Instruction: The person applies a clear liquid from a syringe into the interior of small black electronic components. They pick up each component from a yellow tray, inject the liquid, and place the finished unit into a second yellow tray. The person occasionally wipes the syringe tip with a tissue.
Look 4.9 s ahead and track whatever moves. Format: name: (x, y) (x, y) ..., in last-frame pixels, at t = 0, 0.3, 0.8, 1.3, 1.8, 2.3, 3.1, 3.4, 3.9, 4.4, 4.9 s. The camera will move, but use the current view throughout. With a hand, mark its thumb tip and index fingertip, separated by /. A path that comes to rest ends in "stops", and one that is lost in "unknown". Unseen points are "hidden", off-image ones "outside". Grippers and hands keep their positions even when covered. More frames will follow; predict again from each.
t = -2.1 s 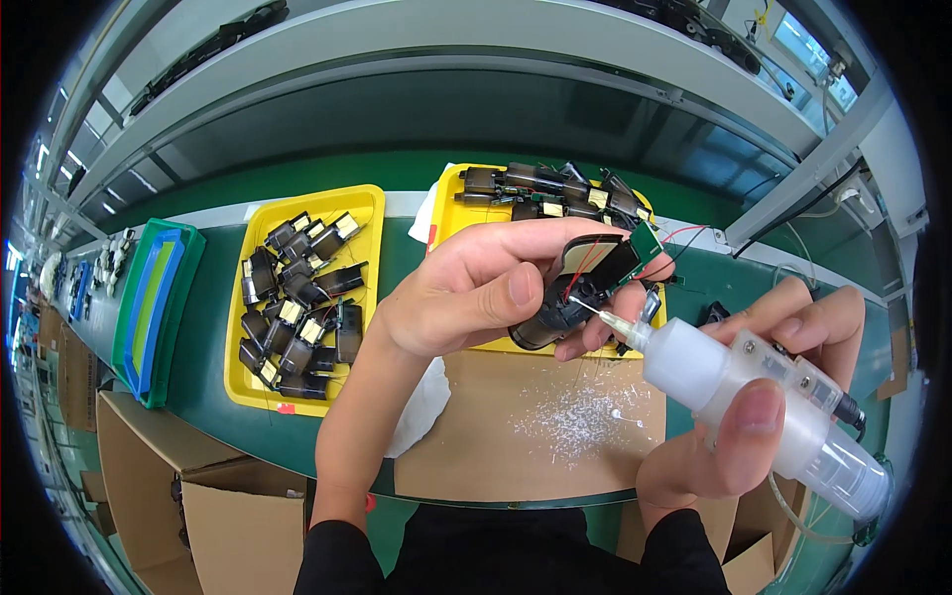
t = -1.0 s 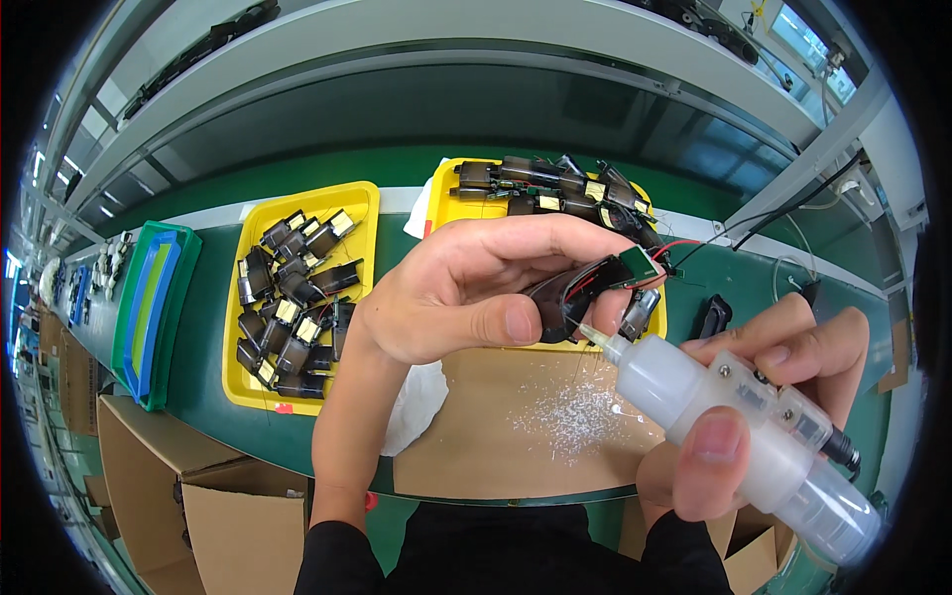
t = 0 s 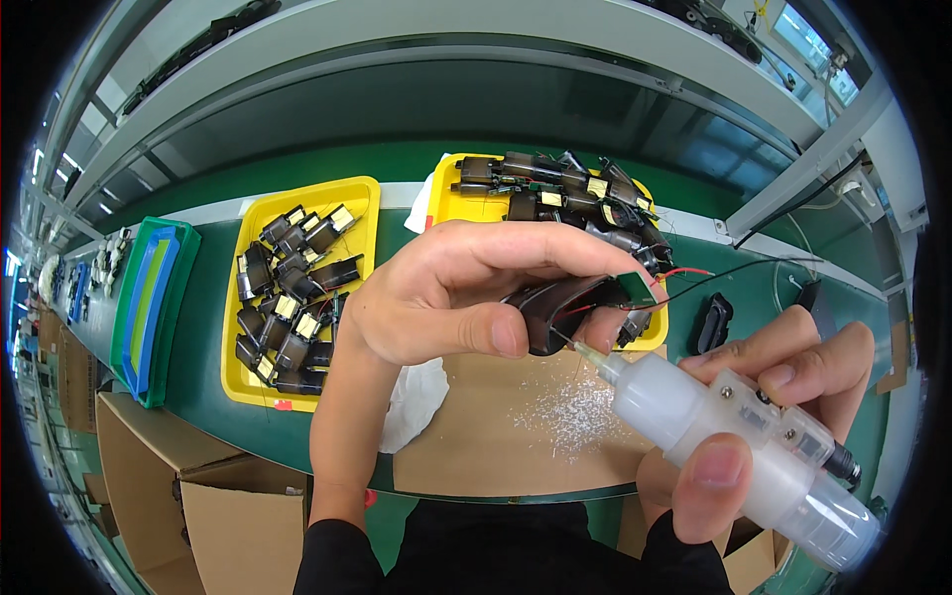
large white glue syringe: (726, 443) (727, 443) (727, 449) (723, 451) (743, 448) (780, 423) (794, 387) (782, 377) (732, 401) (726, 408) (719, 408)
black component with circuit board and wires: (556, 311) (551, 312) (540, 318) (530, 320) (524, 299) (395, 272) (324, 257) stops
black component with circuit board and wires: hidden hidden hidden hidden hidden hidden (536, 195) (553, 253) (553, 289) (543, 300) (537, 303)
left hand: (553, 336)/(613, 275) (548, 347)/(616, 278) (515, 358)/(612, 291) (525, 364)/(612, 297) (513, 306)/(603, 256) (374, 220)/(376, 190) (521, 224)/(522, 166) (536, 204)/(613, 184) (551, 353)/(605, 241) (499, 400)/(602, 260) (517, 407)/(602, 262)
right hand: (702, 438)/(791, 365) (714, 438)/(791, 362) (721, 447)/(792, 365) (707, 485)/(792, 367) (778, 463)/(803, 359) (810, 403)/(819, 335) (823, 367)/(830, 306) (817, 359)/(819, 306) (723, 373)/(783, 324) (696, 395)/(775, 329) (688, 403)/(773, 332)

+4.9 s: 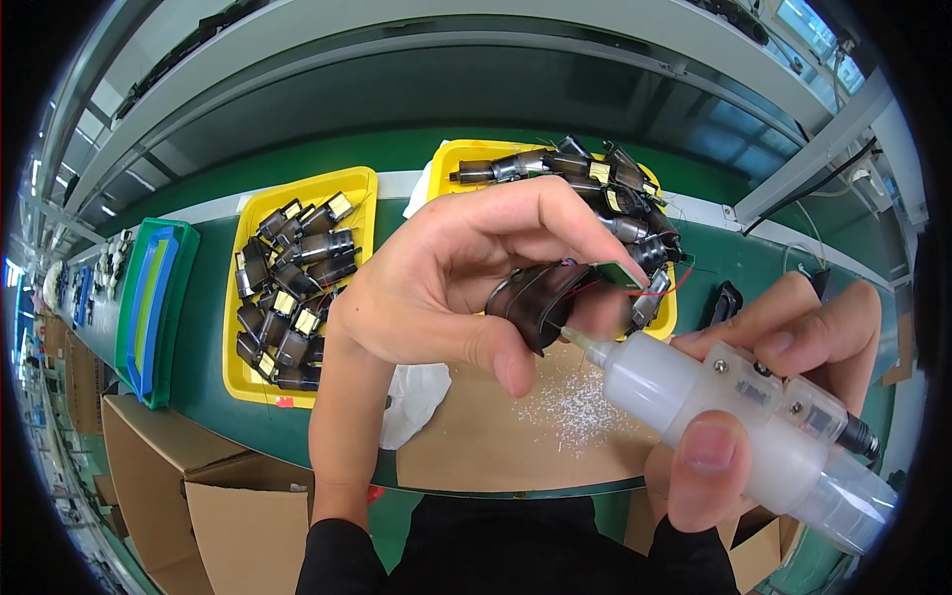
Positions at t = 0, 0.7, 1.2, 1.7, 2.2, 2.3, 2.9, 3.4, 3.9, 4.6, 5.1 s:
large white glue syringe: (732, 425) (733, 435) (730, 438) (730, 442) (735, 443) (734, 446) (793, 453) (790, 444) (797, 438) (755, 439) (747, 445)
black component with circuit board and wires: (534, 302) (532, 306) (530, 310) (530, 313) (533, 314) (529, 314) (238, 255) (211, 243) stops
black component with circuit board and wires: (459, 217) (459, 217) (459, 217) (459, 217) (459, 217) (459, 217) (459, 217) (489, 212) (528, 205) (555, 315) (549, 324)
left hand: (505, 428)/(605, 256) (507, 443)/(597, 265) (512, 452)/(590, 278) (496, 462)/(597, 282) (501, 464)/(597, 288) (489, 463)/(591, 287) (360, 223)/(347, 195) (466, 222)/(454, 201) (478, 143)/(586, 146) (499, 371)/(602, 284) (523, 403)/(604, 301)
right hand: (699, 426)/(792, 337) (700, 448)/(794, 340) (698, 452)/(794, 347) (700, 445)/(795, 345) (703, 437)/(803, 344) (706, 453)/(800, 344) (819, 439)/(837, 352) (809, 447)/(841, 340) (820, 439)/(843, 343) (742, 431)/(811, 340) (736, 446)/(801, 346)

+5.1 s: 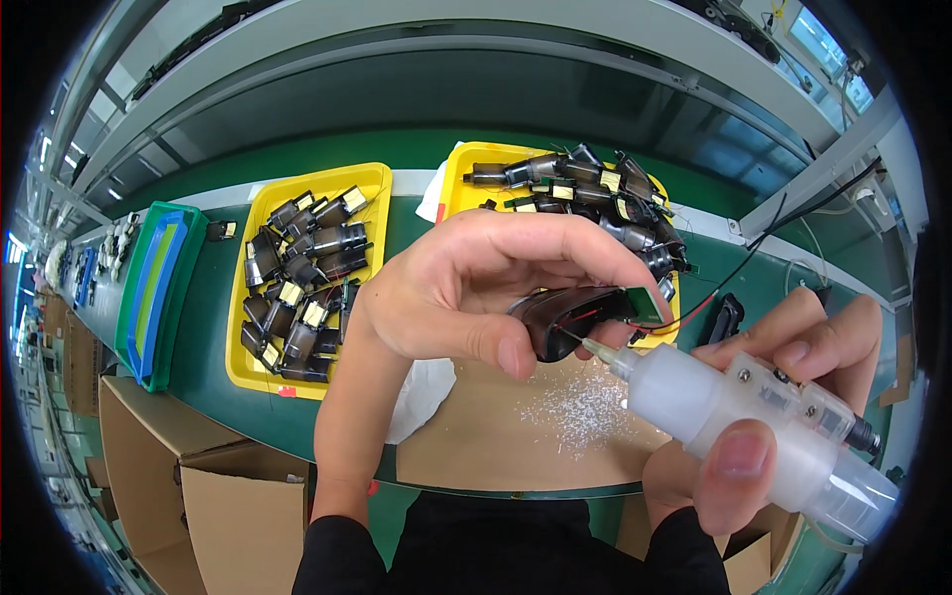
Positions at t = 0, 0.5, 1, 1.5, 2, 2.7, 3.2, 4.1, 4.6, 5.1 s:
large white glue syringe: (748, 431) (741, 434) (740, 434) (740, 431) (739, 431) (753, 435) (808, 418) (772, 378) (776, 385) (749, 411)
black component with circuit board and wires: (220, 231) (220, 231) (220, 231) (220, 231) (220, 231) (220, 231) (220, 231) (253, 252) (290, 241) hidden
black component with circuit board and wires: (559, 320) (554, 323) (551, 322) (550, 321) (552, 321) (566, 314) (322, 251) (322, 251) (322, 251) hidden
crumpled white tissue: (421, 396) (421, 396) (421, 396) (421, 396) (421, 396) (421, 396) (421, 396) (421, 396) (426, 382) (472, 361)
left hand: (541, 384)/(613, 297) (538, 405)/(621, 306) (525, 398)/(618, 298) (519, 387)/(612, 298) (525, 386)/(616, 301) (528, 357)/(621, 285) (259, 240)/(258, 215) (248, 239)/(229, 200) (417, 365)/(415, 339) (449, 352)/(455, 257)
right hand: (739, 423)/(797, 343) (730, 418)/(795, 342) (740, 421)/(795, 342) (719, 422)/(791, 346) (713, 419)/(790, 345) (776, 437)/(806, 341) (831, 406)/(841, 337) (742, 332)/(785, 288) (749, 341)/(779, 289) (657, 387)/(709, 304)

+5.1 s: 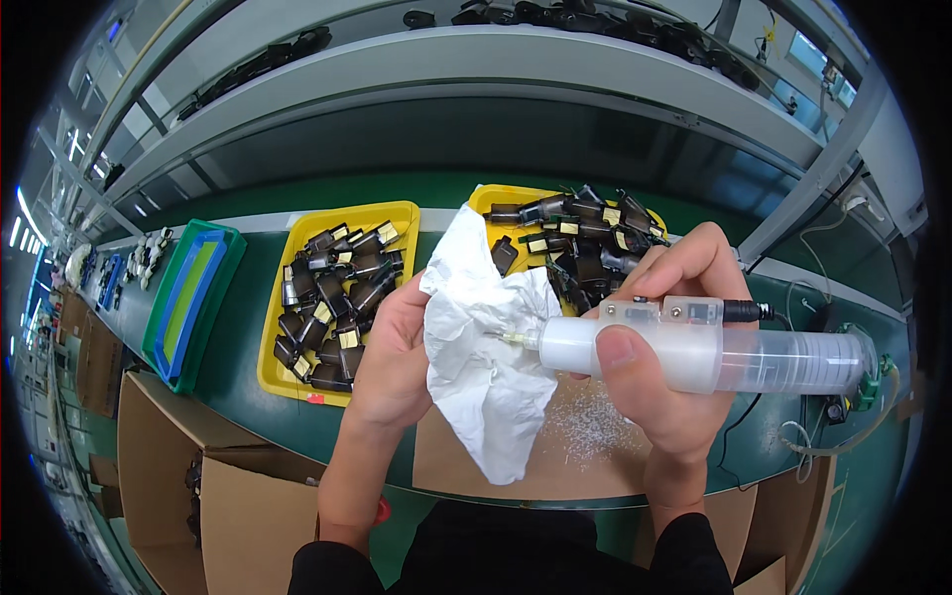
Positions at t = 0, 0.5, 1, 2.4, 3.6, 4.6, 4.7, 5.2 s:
large white glue syringe: (692, 357) (711, 360) (723, 341) (808, 315) (720, 357) (694, 354) stops
black component with circuit board and wires: (503, 256) (503, 256) (503, 256) (555, 210) (550, 265) (551, 284) stops
crumpled white tissue: (483, 345) (467, 304) (457, 321) (429, 418) stops
left hand: (465, 337)/(473, 269) (461, 325)/(450, 267) (447, 331)/(449, 294) (541, 187)/(575, 152) (517, 226)/(606, 218) (510, 301)/(618, 257) (510, 304)/(618, 262) (508, 335)/(611, 263)
right hand: (605, 330)/(653, 283) (634, 329)/(686, 282) (661, 306)/(703, 266) (806, 265)/(814, 255) (694, 344)/(754, 292) (664, 343)/(730, 291) (663, 346)/(730, 294) (650, 347)/(729, 295)

